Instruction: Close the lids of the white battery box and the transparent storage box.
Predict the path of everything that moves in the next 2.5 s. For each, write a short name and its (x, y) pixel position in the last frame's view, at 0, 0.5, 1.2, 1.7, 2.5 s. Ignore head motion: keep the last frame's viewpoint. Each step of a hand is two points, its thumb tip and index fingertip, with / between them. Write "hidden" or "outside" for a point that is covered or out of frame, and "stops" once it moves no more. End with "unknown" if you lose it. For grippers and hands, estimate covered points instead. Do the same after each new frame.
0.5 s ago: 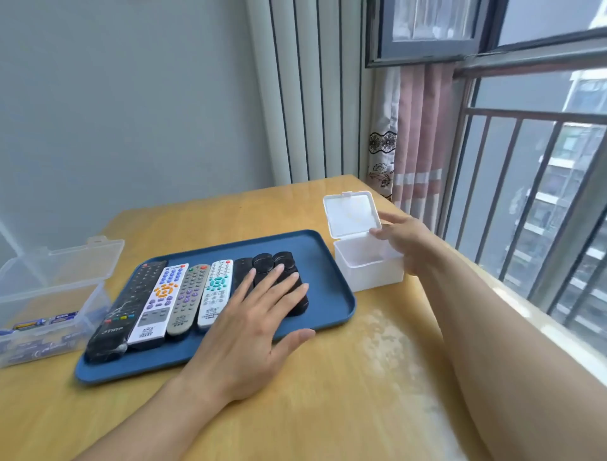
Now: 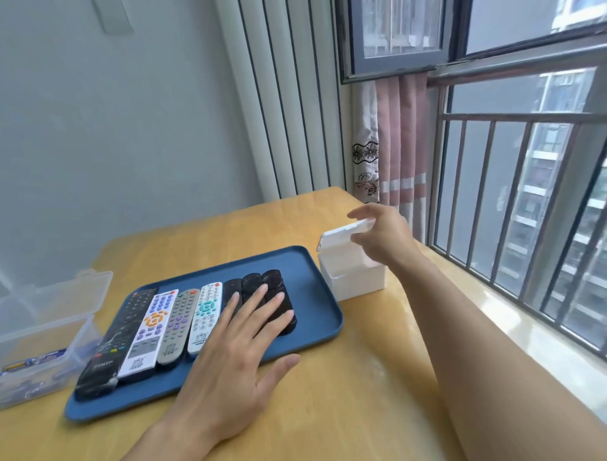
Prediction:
white battery box with hinged lid: (352, 260) (348, 273) (351, 270) (350, 271) (319, 278)
left hand: (298, 350)/(295, 310) (306, 338)/(301, 295) (340, 288)/(339, 268) (336, 292)/(330, 255) outside
right hand: (357, 234)/(349, 216) (342, 264)/(328, 252) (377, 252)/(369, 243) (377, 257)/(362, 250) (61, 290)/(107, 283)

